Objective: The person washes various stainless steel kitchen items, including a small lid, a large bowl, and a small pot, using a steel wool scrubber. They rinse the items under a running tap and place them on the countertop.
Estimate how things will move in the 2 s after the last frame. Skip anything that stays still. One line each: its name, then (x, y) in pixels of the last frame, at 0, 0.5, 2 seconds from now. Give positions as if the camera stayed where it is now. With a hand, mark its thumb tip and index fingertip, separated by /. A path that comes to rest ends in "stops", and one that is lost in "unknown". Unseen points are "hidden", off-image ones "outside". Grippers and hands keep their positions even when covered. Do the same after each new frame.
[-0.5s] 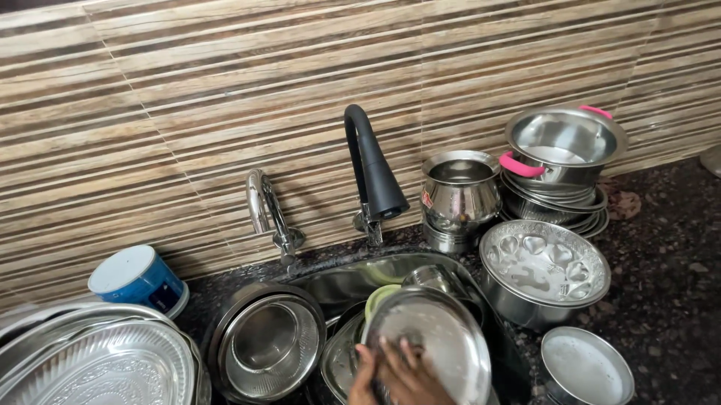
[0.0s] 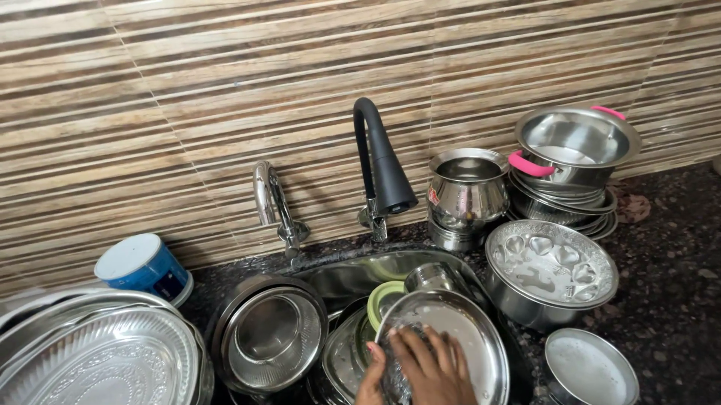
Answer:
round stainless steel lid: (443, 351) (449, 354) (392, 332)
steel wool scrubber: (403, 366) (428, 358) hidden
left hand: (368, 344)/(401, 328) (378, 348)/(402, 336) (337, 325)/(327, 310)
right hand: (412, 368)/(405, 326) (421, 367)/(416, 318) (436, 383)/(420, 365)

